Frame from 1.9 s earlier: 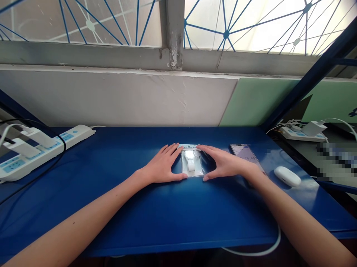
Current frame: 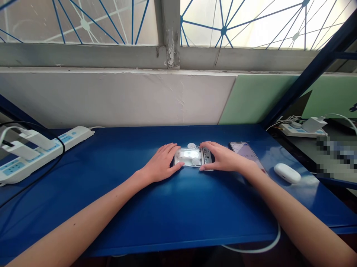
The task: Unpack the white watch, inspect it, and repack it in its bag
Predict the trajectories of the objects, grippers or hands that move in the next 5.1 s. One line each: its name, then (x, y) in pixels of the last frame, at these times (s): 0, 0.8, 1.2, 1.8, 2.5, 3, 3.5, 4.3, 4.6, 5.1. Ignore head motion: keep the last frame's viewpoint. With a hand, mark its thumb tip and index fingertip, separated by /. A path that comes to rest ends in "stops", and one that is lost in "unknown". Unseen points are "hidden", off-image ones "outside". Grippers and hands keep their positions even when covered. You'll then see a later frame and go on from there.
left hand: (184, 163)/(182, 149) (185, 167)/(181, 150) (184, 167)/(181, 150) (184, 167)/(178, 150) (185, 167)/(178, 150) (184, 167)/(178, 150) (185, 171)/(184, 148) (180, 159)/(184, 153) (177, 161)/(182, 156) (184, 172)/(190, 153)
right hand: (202, 171)/(198, 150) (203, 172)/(199, 151) (202, 172)/(198, 149) (202, 171)/(198, 145) (206, 173)/(202, 143) (208, 175)/(203, 145) (208, 174)/(203, 144) (202, 157)/(194, 152) (203, 152)/(199, 152) (202, 152)/(197, 149)

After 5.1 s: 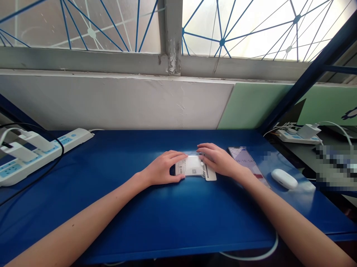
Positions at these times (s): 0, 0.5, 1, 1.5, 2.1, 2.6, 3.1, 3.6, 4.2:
clear and white plastic bag: (195, 166) (190, 164) (190, 162) (191, 163) (191, 162) (191, 162) (191, 161) (191, 162) (188, 161)
right hand: (201, 157)/(196, 154) (197, 179)/(191, 153) (196, 170)/(191, 152) (199, 165)/(195, 157) (200, 163)/(196, 162) (205, 163)/(196, 162) (204, 162)/(196, 161) (203, 159)/(195, 156) (196, 163)/(193, 157)

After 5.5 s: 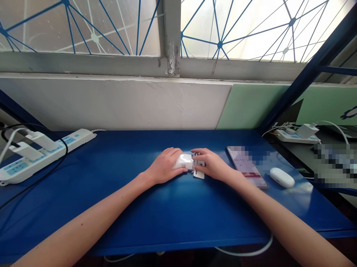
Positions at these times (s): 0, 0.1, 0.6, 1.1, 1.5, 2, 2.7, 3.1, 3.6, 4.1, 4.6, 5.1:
white wristwatch: hidden hidden (191, 159) (196, 160) (195, 160) (197, 159) (199, 158) (198, 159) (202, 156) (200, 154) (204, 144) (215, 142)
left hand: (187, 169)/(185, 156) (186, 169)/(185, 156) (187, 169)/(184, 156) (188, 169)/(184, 155) (187, 170)/(184, 155) (187, 170)/(183, 155) (177, 174)/(177, 150) (180, 174)/(179, 154) (180, 172)/(178, 152) stops
right hand: (194, 167)/(191, 163) (194, 166)/(191, 163) (198, 162)/(193, 159) (204, 163)/(200, 159) (197, 167)/(194, 158) (203, 160)/(199, 159) (204, 163)/(200, 152) (197, 165)/(194, 157) (202, 160)/(200, 155) (202, 155)/(199, 154) (211, 142)/(207, 138) (207, 141)/(211, 139)

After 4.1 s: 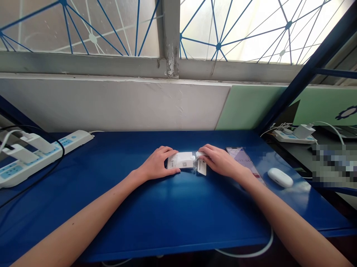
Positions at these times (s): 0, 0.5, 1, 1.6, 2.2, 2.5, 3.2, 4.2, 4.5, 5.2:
white wristwatch: (200, 155) (204, 145) (215, 143) (199, 144) (200, 146) (195, 150) (194, 153) stops
left hand: (180, 171)/(179, 153) (180, 171)/(179, 153) (180, 172)/(179, 152) (180, 172)/(179, 153) (203, 163)/(206, 166) (196, 153)/(205, 164) (197, 158)/(208, 167) (194, 158)/(206, 165) (195, 158)/(207, 166) (195, 160)/(207, 170)
right hand: (201, 156)/(199, 155) (211, 143)/(207, 139) (207, 142)/(211, 140) (196, 138)/(188, 130) (198, 133)/(194, 126) (196, 134)/(187, 127) (195, 134)/(182, 137) (198, 134)/(183, 134) (198, 135)/(183, 136) (196, 136)/(181, 141)

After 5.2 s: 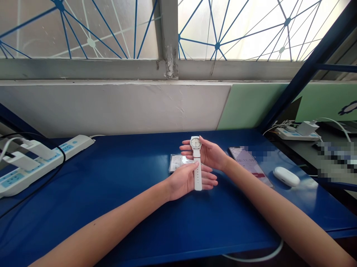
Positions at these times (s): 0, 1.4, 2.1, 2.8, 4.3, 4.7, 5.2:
white wristwatch: (196, 156) (197, 155) (197, 152) (191, 148) (193, 152) (194, 151) (191, 148)
left hand: (199, 162)/(212, 172) (201, 163)/(209, 167) (200, 161)/(211, 167) (195, 156)/(205, 161) (197, 160)/(207, 164) (197, 158)/(205, 162) (197, 157)/(206, 161)
right hand: (198, 137)/(184, 143) (201, 136)/(185, 142) (201, 134)/(185, 137) (197, 131)/(182, 133) (197, 137)/(181, 139) (198, 135)/(184, 137) (191, 130)/(182, 133)

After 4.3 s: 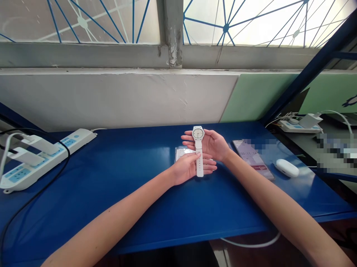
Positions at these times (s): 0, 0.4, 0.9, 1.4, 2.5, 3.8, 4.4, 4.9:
white wristwatch: (199, 146) (200, 145) (197, 142) (197, 144) (200, 136) (207, 149) (198, 146) (199, 146)
left hand: (203, 153)/(212, 158) (204, 151)/(211, 155) (203, 151)/(213, 154) (204, 153)/(213, 158) (190, 136)/(208, 148) (212, 154)/(213, 163) (191, 150)/(195, 142) (193, 151)/(198, 142)
right hand: (203, 131)/(187, 133) (203, 128)/(189, 131) (197, 123)/(188, 127) (196, 131)/(185, 128) (209, 119)/(197, 120) (218, 129)/(202, 131) (206, 142)/(200, 142) (205, 146)/(199, 140)

